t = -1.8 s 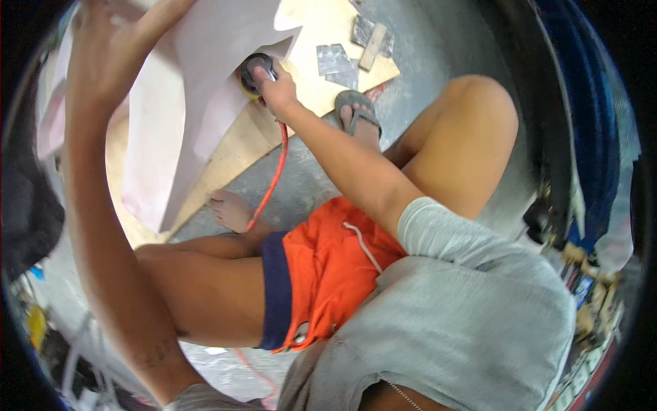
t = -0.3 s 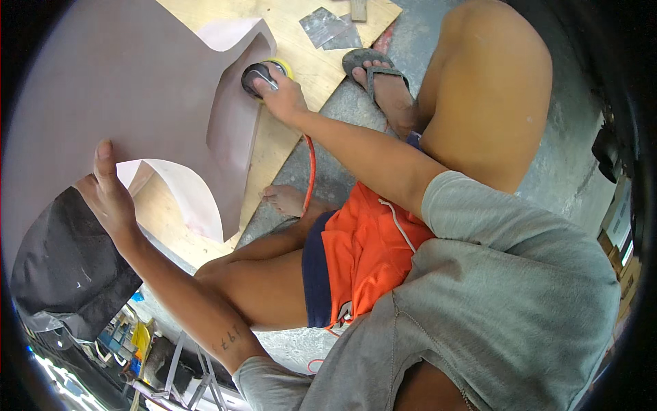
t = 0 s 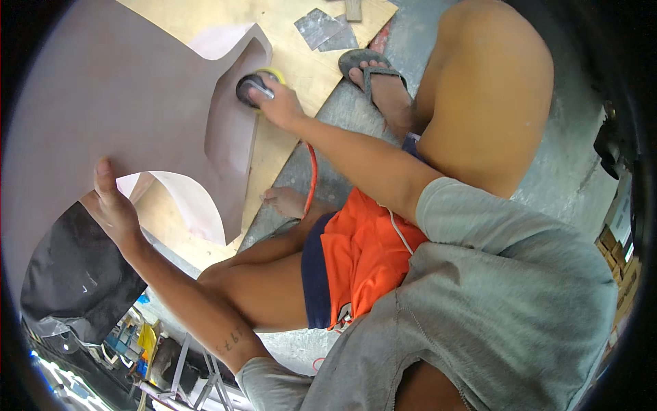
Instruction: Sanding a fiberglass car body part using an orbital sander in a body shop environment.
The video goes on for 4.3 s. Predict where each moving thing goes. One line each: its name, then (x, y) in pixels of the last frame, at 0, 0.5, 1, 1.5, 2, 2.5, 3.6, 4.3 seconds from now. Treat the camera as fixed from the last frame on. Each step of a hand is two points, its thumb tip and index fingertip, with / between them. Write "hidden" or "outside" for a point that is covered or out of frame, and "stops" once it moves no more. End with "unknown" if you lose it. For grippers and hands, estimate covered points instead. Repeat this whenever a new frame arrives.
orbital sander with red air hose: (258, 88) (262, 82) (259, 88) (254, 98) (253, 88) (250, 79) (246, 122) (238, 151)
pinkish-gray fiberglass car body panel: (123, 113) (123, 112) (118, 116) (118, 118) (113, 112) (115, 117) (187, 169) (187, 187)
left hand: (97, 157)/(83, 149) (93, 165)/(92, 152) (89, 173)/(92, 159) (87, 169)/(97, 161) (94, 167)/(102, 158) (91, 178)/(104, 166) (132, 132)/(73, 167) (156, 162)/(108, 156)
right hand: (249, 93)/(261, 76) (254, 88)/(265, 72) (252, 92)/(261, 76) (246, 103)/(253, 89) (244, 91)/(253, 75) (241, 86)/(252, 68) (240, 119)/(244, 103) (230, 153)/(235, 136)

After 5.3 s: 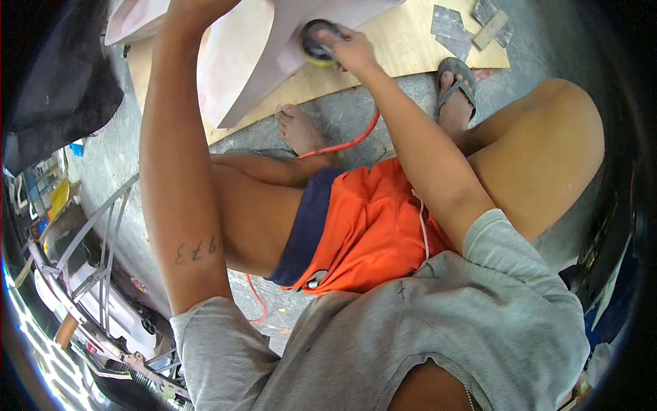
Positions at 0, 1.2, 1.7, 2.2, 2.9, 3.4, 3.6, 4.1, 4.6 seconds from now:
orbital sander with red air hose: (321, 41) (302, 50) (319, 36) (311, 41) (356, 16) (351, 19) (336, 26) (366, 12) (313, 44)
pinkish-gray fiberglass car body panel: (262, 36) (265, 35) hidden hidden (285, 23) (275, 34) (275, 36) (274, 37) (270, 33)
right hand: (313, 37)/(324, 31) (296, 42)/(308, 38) (316, 26)/(331, 22) (307, 32)/(320, 28) (358, 9)/(367, 9) (352, 9)/(365, 8) (338, 16)/(349, 13) (365, 3)/(379, 8) (310, 32)/(326, 24)

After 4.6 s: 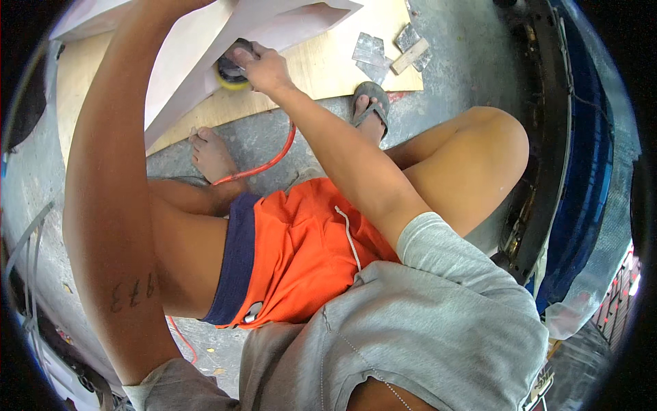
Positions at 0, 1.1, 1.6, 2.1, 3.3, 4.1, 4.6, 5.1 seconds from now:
orbital sander with red air hose: (237, 64) (298, 46) (242, 74) (288, 46) (318, 66) (289, 55) (286, 51) (297, 41)
pinkish-gray fiberglass car body panel: (210, 41) (206, 52) (206, 55) (237, 31) outside hidden hidden outside
right hand: (238, 50)/(253, 44) (300, 36)/(308, 38) (244, 65)/(262, 58) (294, 37)/(298, 41) (341, 65)/(317, 63) (303, 53)/(298, 49) (296, 47)/(292, 39) (302, 37)/(306, 32)

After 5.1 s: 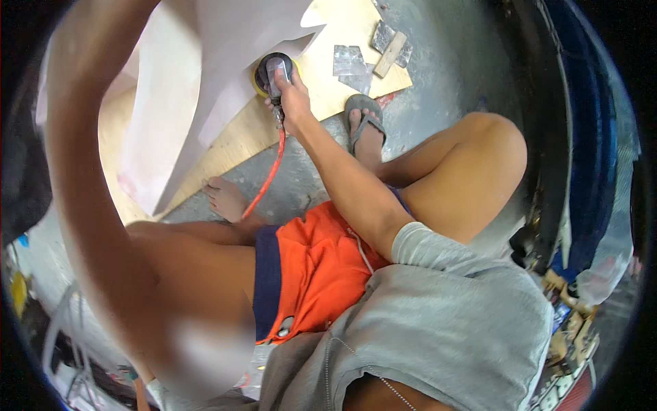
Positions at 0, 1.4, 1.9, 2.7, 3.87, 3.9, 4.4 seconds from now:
pinkish-gray fiberglass car body panel: (210, 62) outside outside outside stops
right hand: (277, 72)/(280, 63) (260, 69)/(272, 64) (269, 63)/(278, 61) stops

